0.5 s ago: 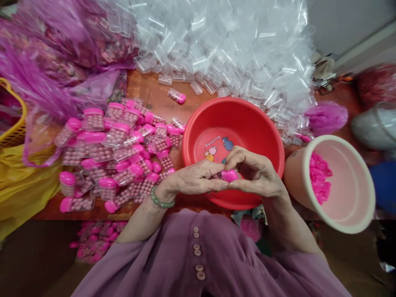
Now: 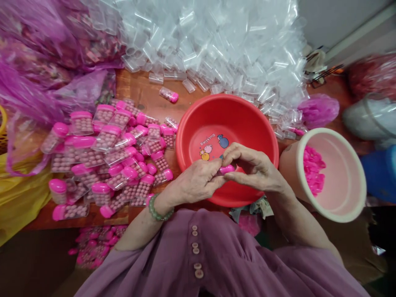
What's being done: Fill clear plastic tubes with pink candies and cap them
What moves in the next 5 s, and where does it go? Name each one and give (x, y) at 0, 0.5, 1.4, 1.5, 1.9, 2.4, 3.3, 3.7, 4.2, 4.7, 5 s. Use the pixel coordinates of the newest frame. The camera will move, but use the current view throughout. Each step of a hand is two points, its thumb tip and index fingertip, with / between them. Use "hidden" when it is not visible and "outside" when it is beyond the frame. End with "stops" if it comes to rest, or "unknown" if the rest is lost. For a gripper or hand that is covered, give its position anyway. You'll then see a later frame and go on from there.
pink-capped candy tube: (226, 170) (220, 169) (217, 171) (217, 171) (216, 171) (213, 163) (212, 168) (214, 168) (215, 180) (203, 171) (206, 175)
left hand: (228, 177)/(222, 179) (215, 166)/(214, 164) (214, 168)/(212, 166) (214, 168)/(211, 166) (213, 168)/(212, 164) (214, 150)/(222, 165) (214, 156)/(222, 167) (212, 152)/(222, 161) (223, 170)/(224, 170) (203, 156)/(211, 161) (216, 177)/(215, 172)
right hand: (225, 177)/(226, 169) (224, 173)/(219, 168) (222, 174)/(215, 171) (221, 174)/(214, 170) (220, 173)/(212, 169) (212, 178)/(210, 154) (220, 165)/(212, 151) (210, 188)/(217, 147) (214, 197)/(221, 158) (224, 161)/(222, 158) (222, 170)/(221, 163)

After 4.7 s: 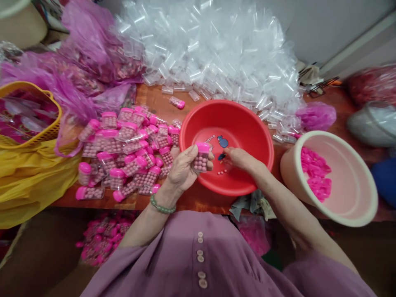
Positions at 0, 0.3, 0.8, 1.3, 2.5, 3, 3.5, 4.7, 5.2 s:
pink-capped candy tube: (201, 157) (203, 157) (193, 156) (192, 155) (209, 167) (212, 161) (215, 155) (167, 197) hidden
red basin with cartoon print: (226, 147) (226, 147) (226, 147) (226, 147) (226, 147) (226, 147) (214, 142) (227, 148) (227, 148)
bunch of filled candy tubes: (126, 153) (126, 153) (126, 153) (126, 153) (126, 153) (126, 153) (126, 153) (126, 153) (134, 156)
left hand: (201, 143)/(208, 149) (210, 156)/(211, 157) (198, 144)/(202, 154) (196, 138)/(198, 151) (227, 175)/(221, 178) (230, 172)/(220, 177) (223, 159)/(222, 155) (168, 183)/(174, 199) (107, 128)/(91, 118)
right hand: (225, 160)/(223, 157) (223, 169)/(222, 163) (219, 166)/(216, 166) (213, 174)/(213, 177) (207, 151)/(210, 155) (210, 149)/(213, 154) (263, 139)/(263, 142) (203, 195)/(200, 188) (164, 217)/(157, 182)

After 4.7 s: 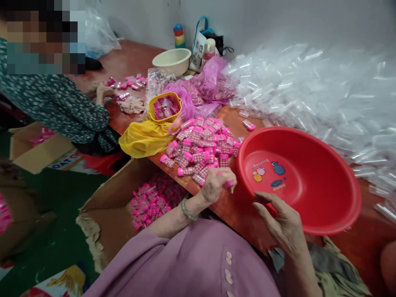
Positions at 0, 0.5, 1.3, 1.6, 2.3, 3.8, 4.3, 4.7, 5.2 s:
bunch of filled candy tubes: (201, 148) (205, 149) (198, 147) (208, 136) (216, 140) (216, 138) (212, 142) (192, 162) (144, 168)
left hand: (235, 173)/(232, 188) (204, 125)/(194, 117) (176, 158)/(177, 145) (146, 172)/(148, 165) (216, 129)/(218, 122) (195, 138)/(189, 131) (206, 132)/(201, 123) (193, 140)/(191, 135) (140, 159)/(144, 159)
right hand: (255, 203)/(253, 196) (211, 201)/(217, 173) (178, 193)/(184, 167) (162, 206)/(156, 179) (215, 142)/(227, 136) (229, 125)/(230, 128) (210, 119)/(218, 116) (189, 136)/(193, 133) (141, 163)/(146, 156)

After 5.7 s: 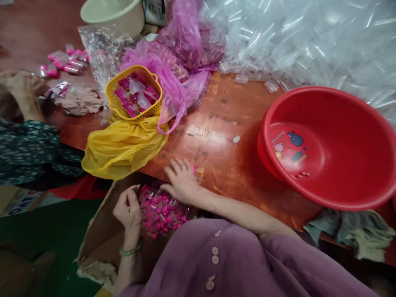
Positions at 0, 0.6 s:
left hand: (131, 191)/(136, 186) (211, 164)/(199, 149)
right hand: (159, 187)/(165, 169) (320, 186)/(344, 176)

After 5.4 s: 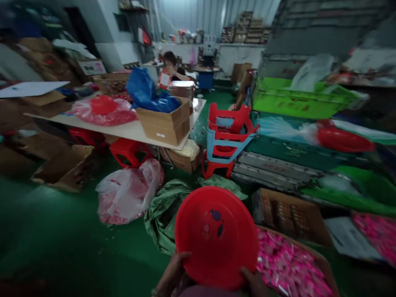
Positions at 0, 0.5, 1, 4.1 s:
red basin with cartoon print: (217, 237) (211, 223) (235, 202) hidden
right hand: (238, 266)/(238, 262) (232, 250)/(230, 250) unknown

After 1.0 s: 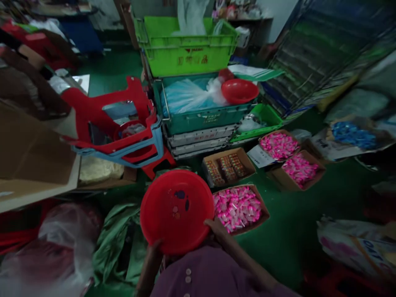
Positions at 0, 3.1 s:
translucent plastic liner bag: (193, 18) (190, 11)

